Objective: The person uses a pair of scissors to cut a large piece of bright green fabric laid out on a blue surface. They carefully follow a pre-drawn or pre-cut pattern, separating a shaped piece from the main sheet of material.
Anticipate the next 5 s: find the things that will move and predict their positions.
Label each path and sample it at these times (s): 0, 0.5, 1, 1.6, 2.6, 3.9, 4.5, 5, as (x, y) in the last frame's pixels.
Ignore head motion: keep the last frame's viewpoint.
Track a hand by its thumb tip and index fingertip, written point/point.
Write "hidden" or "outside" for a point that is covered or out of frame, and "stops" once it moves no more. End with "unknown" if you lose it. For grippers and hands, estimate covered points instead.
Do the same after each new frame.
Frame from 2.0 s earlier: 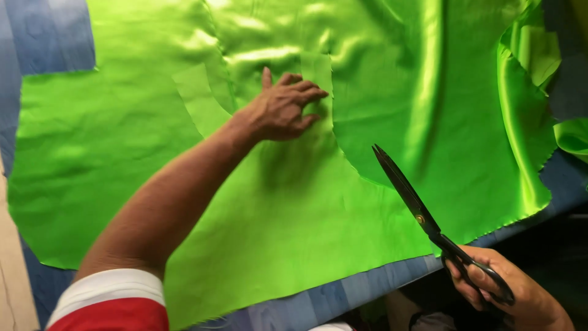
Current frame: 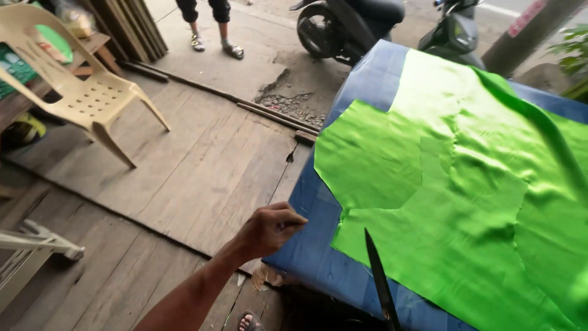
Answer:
black tailor's scissors: hidden hidden (299, 318) outside outside (305, 328) (306, 321) (302, 322)
left hand: (302, 224)/(306, 223) (262, 216)/(260, 217) (258, 206)/(259, 207) (305, 238)/(305, 237) (324, 227)/(322, 227) (338, 230)/(336, 232) stops

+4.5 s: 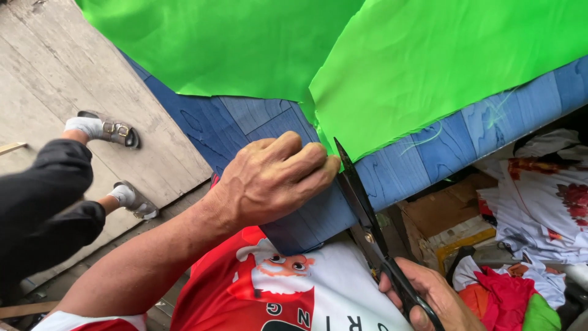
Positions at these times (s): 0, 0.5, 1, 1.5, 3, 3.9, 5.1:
black tailor's scissors: (375, 237) (368, 228) (366, 218) (363, 210) (281, 248) (249, 202) (252, 198)
left hand: (331, 155)/(329, 160) (328, 160)/(328, 164) (326, 159)/(322, 165) (326, 163)/(317, 169) (230, 44)/(235, 55) (252, 95)/(300, 72) (256, 86)/(298, 59)
right hand: (414, 297)/(382, 295) (399, 289)/(376, 285) (396, 279)/(374, 280) (393, 271)/(375, 272) (277, 306)/(251, 304) (199, 261)/(199, 255) (204, 250)/(205, 248)

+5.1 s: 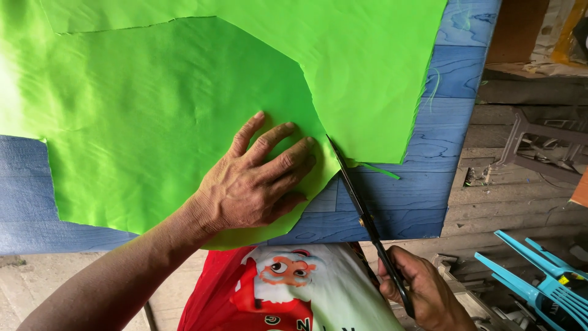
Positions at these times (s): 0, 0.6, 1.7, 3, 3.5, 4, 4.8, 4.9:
black tailor's scissors: (368, 223) (359, 212) (343, 187) (341, 174) (367, 142) (383, 114) (361, 101) (342, 92)
left hand: (309, 191)/(311, 157) (308, 188)/(315, 157) (303, 192)/(308, 162) (297, 196)/(304, 165) (295, 208)/(307, 164) (295, 200)/(308, 163) (289, 187)/(306, 163) (288, 187)/(305, 163)
right hand: (381, 281)/(380, 278) (370, 271)/(371, 269) (356, 250)/(351, 248) (361, 237)/(350, 239) (412, 188)/(402, 201) (433, 155)/(436, 168) (408, 137)/(407, 151) (394, 126)/(396, 148)

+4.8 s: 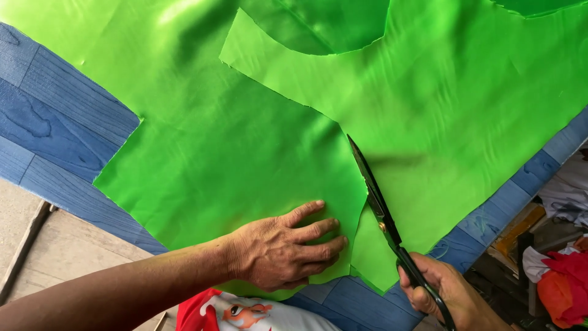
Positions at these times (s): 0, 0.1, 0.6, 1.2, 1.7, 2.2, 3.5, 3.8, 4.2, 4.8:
black tailor's scissors: (389, 228) (384, 220) (380, 212) (395, 190) (409, 168) (398, 158) (387, 146) (371, 145) (360, 145) (344, 142)
left hand: (310, 272)/(333, 259) (311, 272)/(333, 259) (311, 269)/(332, 258) (308, 270)/(330, 258) (308, 268)/(328, 259) (311, 266)/(327, 258) (307, 270)/(326, 263) (306, 272)/(323, 265) (302, 278)/(321, 268) (300, 279)/(319, 271)
right hand: (416, 285)/(400, 286) (420, 281)/(399, 284) (406, 271)/(396, 274) (436, 247)/(425, 253) (448, 219)/(452, 219) (448, 203)/(447, 207) (437, 188)/(446, 196) (411, 193)/(425, 196) (396, 195)/(410, 196) (375, 194)/(401, 195)

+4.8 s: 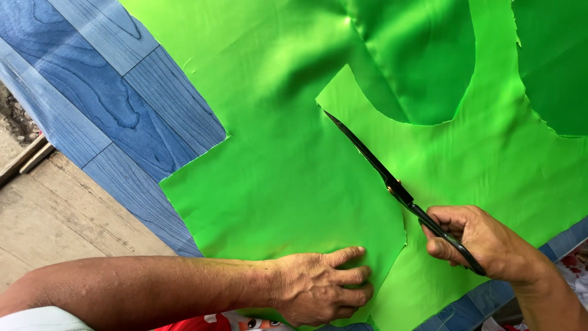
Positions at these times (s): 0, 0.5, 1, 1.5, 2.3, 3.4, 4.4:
black tailor's scissors: (398, 189) (390, 180) (387, 180) (384, 176) (384, 189) (376, 235) (289, 233)
large bright green satin sheet: (299, 74) (299, 74) (299, 74) (299, 74) (299, 74) (309, 6) outside
left hand: (334, 310)/(350, 305) (338, 311)/(351, 304) (336, 318)/(352, 305) (321, 86)/(392, 87) (330, 74)/(358, 91) (313, 159)/(350, 142) (242, 164)/(247, 168)
right hand: (426, 246)/(441, 250) (420, 235)/(430, 239) (408, 233)/(426, 237) (398, 228)/(423, 232) (407, 245)/(429, 249) (390, 296)/(410, 301) (278, 296)/(250, 285)

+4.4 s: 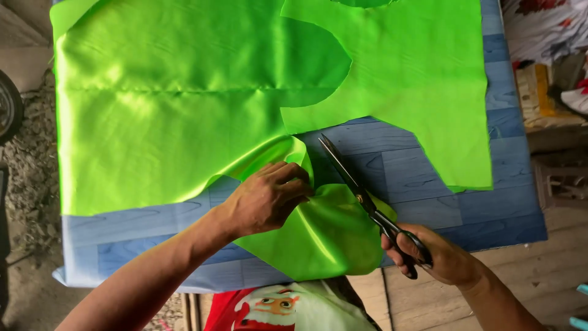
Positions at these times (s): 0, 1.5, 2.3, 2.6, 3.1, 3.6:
black tailor's scissors: (367, 203) (327, 219) (314, 207) (314, 203) (318, 205) (307, 188)
large bright green satin sheet: (198, 106) (198, 95) (198, 90) (196, 91) (194, 93) (189, 94)
left hand: (309, 198)/(312, 197) (280, 148)/(291, 148) (280, 145)/(290, 145) (279, 146)/(290, 145) (275, 147)/(288, 146) (276, 150)/(287, 149)
right hand: (402, 234)/(386, 249) (342, 265)/(331, 274) (313, 248)/(312, 256) (325, 232)/(317, 253) (321, 242)/(320, 247) (304, 225)/(307, 236)

